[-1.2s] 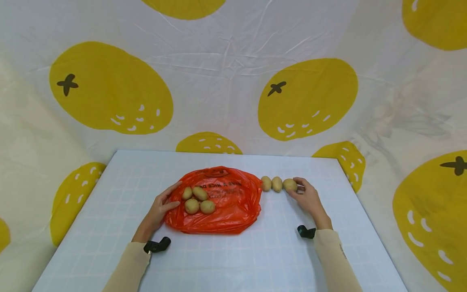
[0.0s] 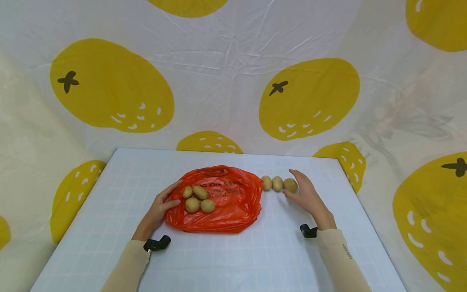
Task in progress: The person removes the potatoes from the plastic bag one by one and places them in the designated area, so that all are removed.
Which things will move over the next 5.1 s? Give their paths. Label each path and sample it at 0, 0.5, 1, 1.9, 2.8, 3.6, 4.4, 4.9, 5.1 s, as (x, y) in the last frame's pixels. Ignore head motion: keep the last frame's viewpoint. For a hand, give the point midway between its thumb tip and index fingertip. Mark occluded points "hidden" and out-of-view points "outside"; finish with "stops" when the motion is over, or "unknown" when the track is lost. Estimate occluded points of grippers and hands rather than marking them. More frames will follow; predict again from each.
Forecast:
right hand: (287, 182) (269, 173) (244, 169) (215, 177) (204, 182) (199, 188) (195, 193) stops

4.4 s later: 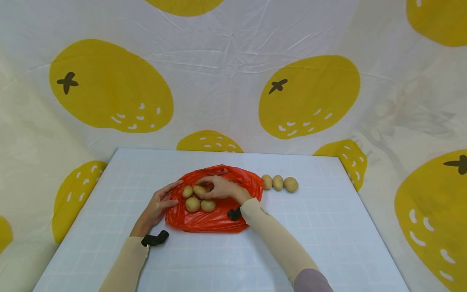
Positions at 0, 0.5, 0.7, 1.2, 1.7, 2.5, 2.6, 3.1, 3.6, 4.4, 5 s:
oblong yellow-brown potato: (200, 191) (200, 191) (200, 191) (200, 190) (202, 185) (218, 179) (221, 179) (236, 178) (253, 180) (269, 186) (269, 192)
right hand: (195, 193) (196, 193) (196, 193) (196, 192) (199, 186) (215, 182) (218, 182) (235, 180) (253, 182) (269, 188) (269, 194)

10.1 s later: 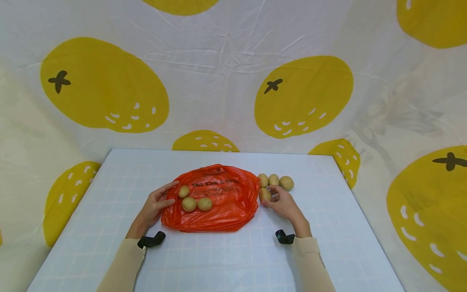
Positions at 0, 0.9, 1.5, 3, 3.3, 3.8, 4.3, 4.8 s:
right hand: (265, 197) (266, 191) (251, 177) (203, 195) (201, 201) (201, 205) stops

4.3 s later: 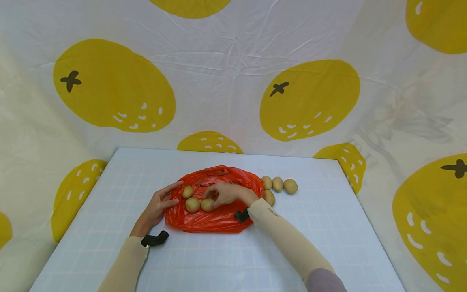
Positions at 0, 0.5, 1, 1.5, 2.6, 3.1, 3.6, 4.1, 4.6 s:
oval yellow-brown potato: (208, 205) (208, 205) (208, 200) (211, 195) (243, 183) (265, 183) (276, 186) (280, 191) (281, 197)
right hand: (204, 207) (205, 206) (206, 202) (209, 196) (242, 184) (264, 184) (276, 187) (280, 192) (282, 197)

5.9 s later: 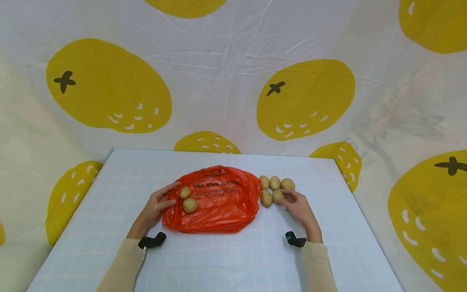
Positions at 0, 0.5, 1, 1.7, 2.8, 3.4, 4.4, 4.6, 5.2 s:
right hand: (279, 197) (279, 197) (281, 197) (279, 197) (279, 198) (279, 197) (272, 183) (261, 180) (222, 179)

